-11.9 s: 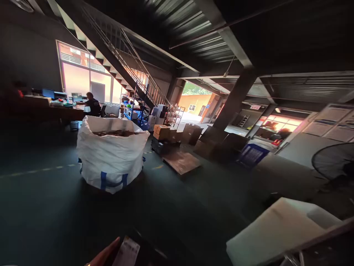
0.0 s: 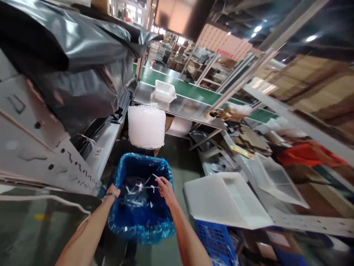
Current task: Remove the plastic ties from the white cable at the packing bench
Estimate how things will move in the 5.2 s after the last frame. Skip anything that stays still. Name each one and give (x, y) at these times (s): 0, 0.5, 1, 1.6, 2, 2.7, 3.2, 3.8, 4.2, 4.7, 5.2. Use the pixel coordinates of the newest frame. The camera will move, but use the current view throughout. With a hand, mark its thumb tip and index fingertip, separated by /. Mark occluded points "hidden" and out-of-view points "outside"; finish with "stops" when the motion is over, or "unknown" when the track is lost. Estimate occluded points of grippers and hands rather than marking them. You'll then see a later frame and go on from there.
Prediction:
thin white cable with plastic ties: (142, 187) (150, 192) (167, 209) (182, 202) (212, 190) (303, 183) (299, 165) (256, 125) (239, 111) (239, 102) (228, 107)
right hand: (154, 181)/(154, 185) (171, 183)/(171, 185) (181, 188)/(179, 185) (191, 209)/(182, 200) (236, 198)/(220, 195) (316, 181)/(316, 178) (306, 168)/(309, 162) (261, 124)/(258, 125) (242, 110)/(241, 108) (241, 101)/(241, 100) unknown

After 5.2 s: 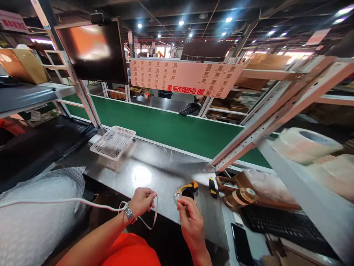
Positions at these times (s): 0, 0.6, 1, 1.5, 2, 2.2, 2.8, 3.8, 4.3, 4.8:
thin white cable with plastic ties: (153, 214) (149, 173) (143, 164) (150, 167) (157, 163) (156, 163) (153, 166) (148, 173) (140, 171) (141, 168)
left hand: (156, 193)/(156, 199) (150, 169)/(153, 177) (145, 161)/(148, 170) (149, 166)/(150, 174) (150, 167)/(152, 168) (152, 160)/(156, 158) (151, 164)/(154, 167) (145, 174)/(147, 175) (136, 179)/(137, 180) unknown

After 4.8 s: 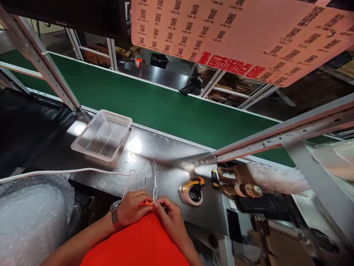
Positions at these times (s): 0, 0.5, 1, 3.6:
thin white cable with plastic ties: (153, 185) (146, 188) (146, 189) (159, 168)
yellow and black utility knife: (215, 178) (215, 178) (215, 178) (172, 192)
right hand: (155, 203)/(153, 209) (152, 211)/(151, 218) (155, 214)/(157, 221) (176, 200)/(172, 189)

